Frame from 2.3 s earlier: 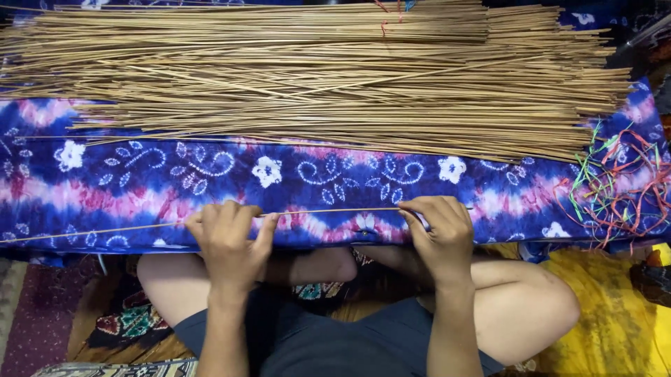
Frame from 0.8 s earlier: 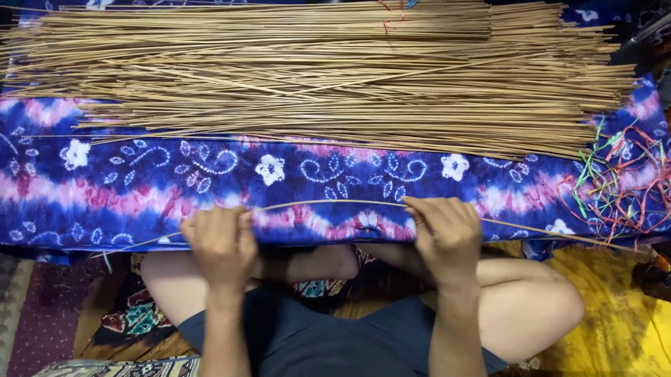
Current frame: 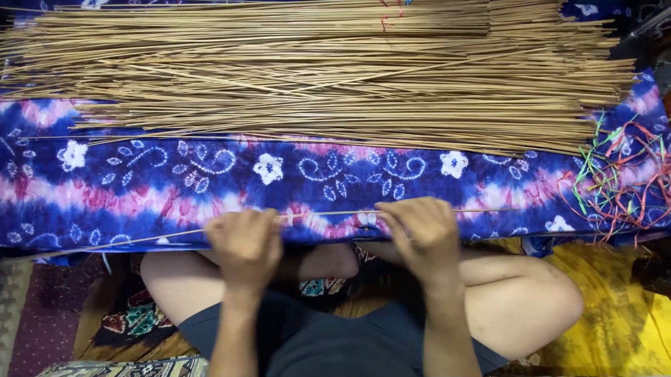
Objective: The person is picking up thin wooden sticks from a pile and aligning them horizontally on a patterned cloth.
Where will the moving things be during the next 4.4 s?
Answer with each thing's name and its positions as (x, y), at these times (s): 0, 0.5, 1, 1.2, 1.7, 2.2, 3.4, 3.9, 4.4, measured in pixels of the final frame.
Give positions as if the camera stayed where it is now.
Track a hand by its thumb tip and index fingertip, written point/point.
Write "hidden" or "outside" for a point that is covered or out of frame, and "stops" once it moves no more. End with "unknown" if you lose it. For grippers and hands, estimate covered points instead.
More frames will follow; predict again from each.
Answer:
thin wooden stick: (262, 217) (288, 206) (295, 204) (293, 200) (292, 210) (244, 203) (297, 202) (266, 214) (320, 214)
left hand: (278, 216)/(276, 217) (235, 207)/(228, 204) (233, 208)/(223, 210) (239, 207)/(232, 212) (254, 211)/(245, 214) (217, 205)/(202, 211) (231, 205)/(220, 213) (263, 211)/(247, 215) (261, 217)/(247, 220)
right hand: (383, 213)/(380, 211) (416, 206)/(412, 205) (407, 210)/(395, 207) (417, 200)/(414, 201) (393, 210)/(389, 208) (411, 199)/(410, 197) (417, 205)/(423, 204) (408, 208)/(414, 204) (393, 221)/(393, 221)

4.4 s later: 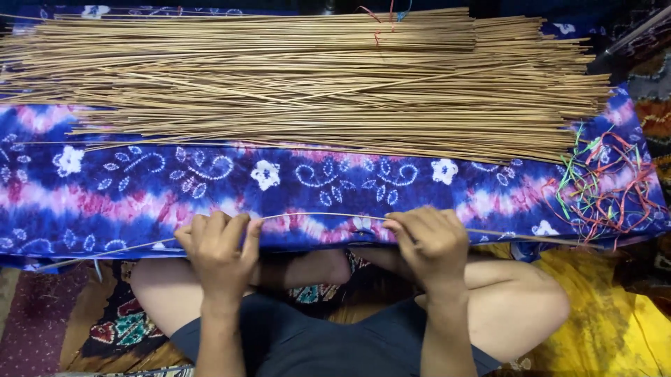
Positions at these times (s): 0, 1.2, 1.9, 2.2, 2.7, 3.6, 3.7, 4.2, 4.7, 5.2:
thin wooden stick: (320, 214) (215, 229) (286, 211) (238, 236) (238, 221) (363, 210) (383, 211) (303, 221) (235, 231) (277, 229)
left hand: (261, 217)/(248, 220) (301, 224)/(291, 226) (240, 212)/(225, 219) (319, 229)/(310, 229) (272, 219)/(265, 215) (247, 214)/(232, 217) (247, 217)/(236, 224) (269, 217)/(256, 221) (316, 234)/(305, 230) (298, 231)/(282, 228)
right hand: (390, 220)/(389, 220) (358, 230)/(360, 223) (399, 215)/(409, 215) (344, 225)/(349, 225) (384, 216)/(380, 213) (410, 210)/(408, 208) (407, 210)/(407, 210) (385, 213)/(386, 212) (363, 230)/(360, 227) (358, 225)/(360, 225)

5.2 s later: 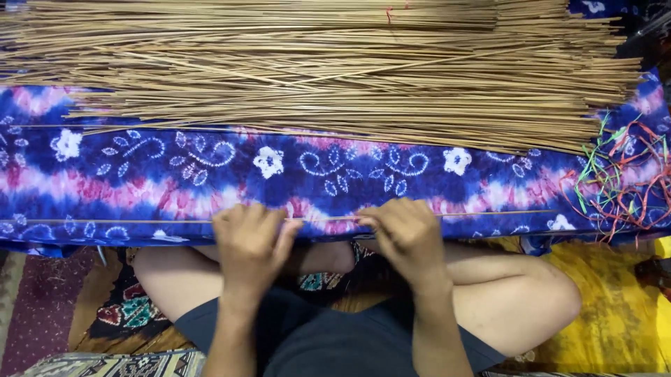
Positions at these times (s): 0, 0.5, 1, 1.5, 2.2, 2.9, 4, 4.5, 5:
thin wooden stick: (278, 220) (349, 206) (240, 219) (240, 208) (276, 211) (292, 189) (241, 183) (232, 181) (232, 181)
left hand: (300, 221)/(284, 219) (272, 201)/(258, 203) (293, 212)/(282, 215) (247, 204)/(228, 206) (271, 211)/(263, 214) (212, 198)/(209, 202) (273, 185)/(265, 179) (289, 160)/(282, 151) (301, 153)/(297, 145)
right hand: (363, 217)/(365, 216) (381, 215)/(387, 211) (376, 211)/(376, 210) (420, 203)/(420, 201) (399, 213)/(403, 212) (419, 197)/(419, 199) (420, 187)/(421, 182) (422, 167)/(414, 160) (406, 156)/(404, 145)

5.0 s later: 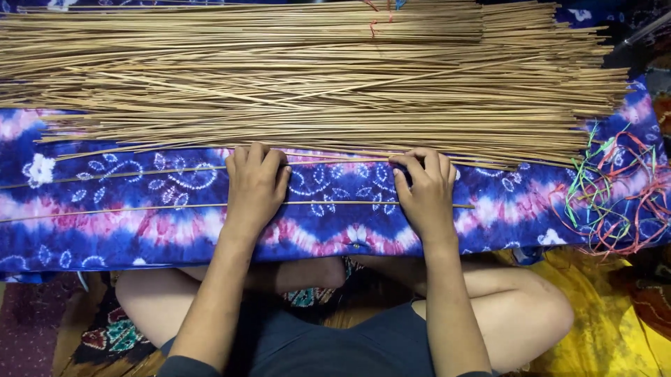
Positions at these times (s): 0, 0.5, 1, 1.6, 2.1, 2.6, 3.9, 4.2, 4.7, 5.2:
thin wooden stick: (225, 168) (275, 166) (260, 222) (279, 201) (225, 229) (252, 234) (240, 229) (190, 243) (222, 238) (258, 210)
left hand: (288, 171)/(284, 163) (253, 166)/(247, 169) (287, 223)/(271, 223) (213, 211)/(203, 216) (260, 220)/(253, 220) (296, 230)/(289, 230) (268, 222)/(261, 224) (292, 230)/(285, 230) (283, 230)/(271, 229) (252, 207)/(235, 208)
right hand: (394, 173)/(392, 162) (394, 165)/(399, 162) (342, 220)/(340, 217) (406, 207)/(397, 201) (380, 216)/(370, 210) (346, 228)/(337, 223) (369, 221)/(361, 218) (354, 225)/(350, 222) (366, 228)/(359, 222) (403, 208)/(398, 206)

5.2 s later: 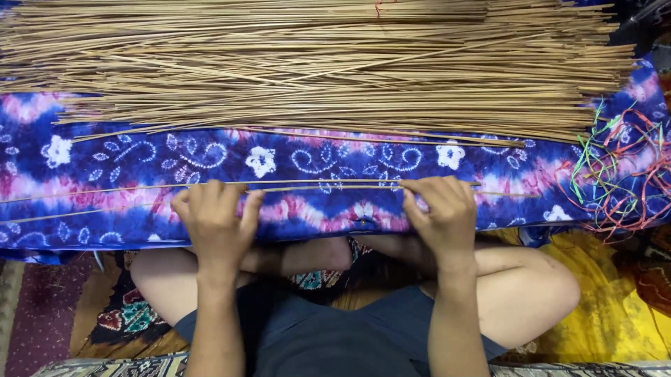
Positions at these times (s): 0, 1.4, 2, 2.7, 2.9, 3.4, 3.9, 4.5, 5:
thin wooden stick: (267, 191) (227, 199) (253, 197) (259, 196) (223, 216) (226, 205) (225, 206) (248, 200) (228, 198)
left hand: (261, 189)/(245, 190) (288, 193)/(277, 197) (284, 194)/(270, 197) (262, 195)/(249, 198) (299, 205)/(290, 206) (268, 196)/(260, 200) (267, 199)/(258, 202) (263, 199)/(256, 197) (254, 196)/(249, 194)
right hand: (408, 189)/(403, 187) (367, 188)/(363, 187) (374, 190)/(368, 189) (386, 193)/(381, 187) (360, 200)/(356, 197) (374, 193)/(369, 190) (374, 193)/(370, 190) (385, 194)/(377, 190) (386, 192)/(383, 190)

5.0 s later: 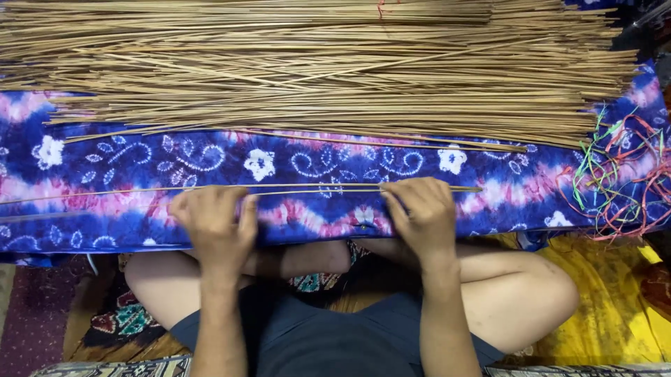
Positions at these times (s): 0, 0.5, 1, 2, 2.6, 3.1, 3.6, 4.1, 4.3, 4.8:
thin wooden stick: (226, 186) (226, 186) (226, 186) (240, 187) (239, 183) (252, 185) (255, 187) stops
thin wooden stick: (225, 197) (253, 200) (228, 192) (239, 188) (237, 186) (250, 187) stops
left hand: (252, 195)/(247, 193) (246, 196)/(241, 193) (270, 191)/(264, 186) (261, 186)/(250, 186) (253, 178)/(249, 185) (264, 181)/(258, 189) (285, 187)/(274, 191) (284, 188)/(274, 190) (284, 187)/(273, 191) (286, 190)/(272, 197)
right hand: (387, 191)/(384, 190) (397, 191)/(393, 189) (399, 188)/(393, 184) (462, 191)/(461, 192) (470, 175)/(461, 170) (525, 173)/(474, 158) (500, 172)/(468, 164) (480, 172)/(461, 166) (475, 174)/(460, 167) (504, 175)/(468, 169)

